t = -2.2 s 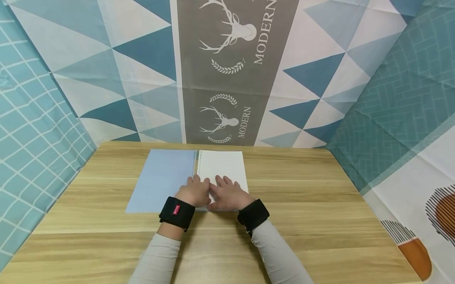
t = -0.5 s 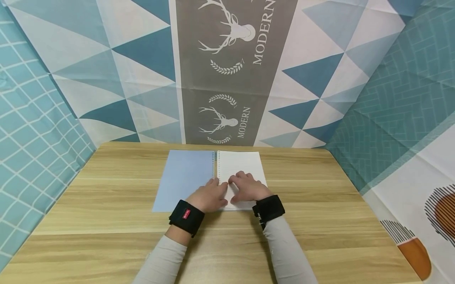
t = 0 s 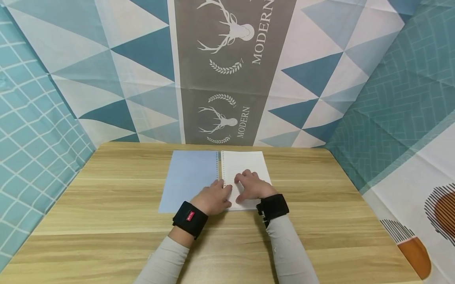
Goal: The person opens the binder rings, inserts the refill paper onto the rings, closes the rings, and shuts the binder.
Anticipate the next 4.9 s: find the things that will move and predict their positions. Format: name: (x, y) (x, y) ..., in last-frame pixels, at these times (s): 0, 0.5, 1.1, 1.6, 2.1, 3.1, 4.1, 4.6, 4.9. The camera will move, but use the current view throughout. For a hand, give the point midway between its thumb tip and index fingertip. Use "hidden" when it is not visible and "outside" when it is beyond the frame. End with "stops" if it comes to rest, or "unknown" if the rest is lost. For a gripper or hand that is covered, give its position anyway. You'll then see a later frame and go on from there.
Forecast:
left hand: (227, 198) (227, 199) (226, 200) (224, 198) (224, 196) (217, 195) (220, 195) stops
right hand: (231, 194) (232, 195) (232, 195) (227, 196) (222, 197) stops

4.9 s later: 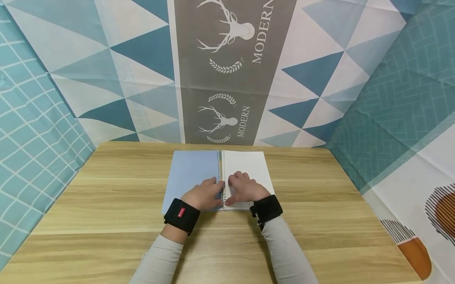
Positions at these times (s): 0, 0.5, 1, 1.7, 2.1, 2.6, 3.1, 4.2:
left hand: (221, 195) (219, 193) (216, 190) (216, 189) (216, 189) (217, 190) (218, 191) (215, 172)
right hand: (224, 198) (224, 194) (225, 192) (225, 192) (225, 192) (224, 193) (223, 194) (221, 174)

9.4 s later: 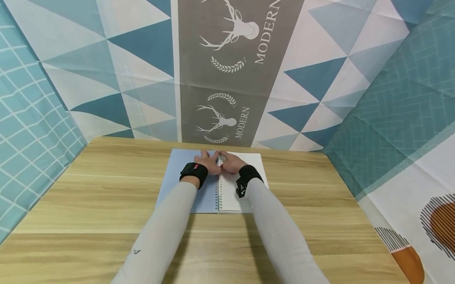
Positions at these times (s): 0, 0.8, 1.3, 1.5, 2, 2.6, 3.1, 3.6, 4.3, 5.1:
left hand: (215, 160) (215, 160) (214, 169) (212, 173) (197, 189) (216, 203) (213, 208) (202, 208) (176, 195) (157, 190)
right hand: (216, 160) (214, 160) (214, 164) (213, 166) (214, 167) (213, 186) (215, 188) (215, 188) (214, 188) (217, 185)

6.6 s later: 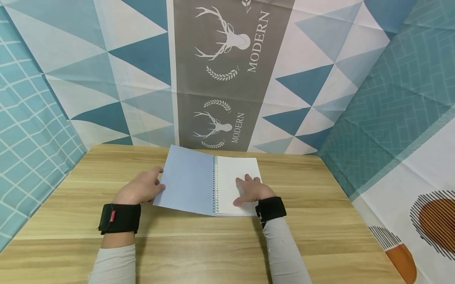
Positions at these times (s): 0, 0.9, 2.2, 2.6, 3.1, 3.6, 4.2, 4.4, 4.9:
light blue ring binder with white pages: (214, 184) (214, 181) (222, 181) (223, 180) (228, 179) (231, 177) (230, 178) (227, 179) (215, 181)
left hand: (158, 180) (171, 156) (209, 165) (205, 173) (212, 181) (210, 183) (207, 183) (204, 183) (192, 184)
right hand: (231, 192) (232, 180) (209, 160) (217, 157) (231, 157) (238, 160) (242, 166) (241, 169) (229, 179)

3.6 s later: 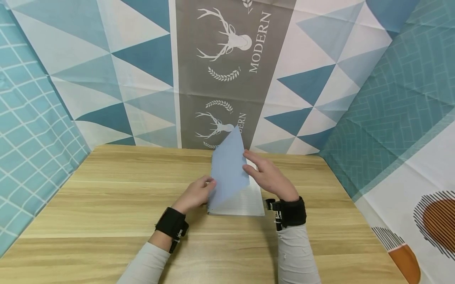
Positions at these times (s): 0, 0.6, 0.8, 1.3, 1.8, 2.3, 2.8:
light blue ring binder with white pages: (232, 177) (232, 178) (229, 179) (217, 181) stops
left hand: (211, 183) (209, 183) (206, 183) (194, 184) (194, 187) (195, 189) (195, 191)
right hand: (240, 160) (244, 166) (242, 169) (230, 179) (228, 189) (227, 192) (227, 196)

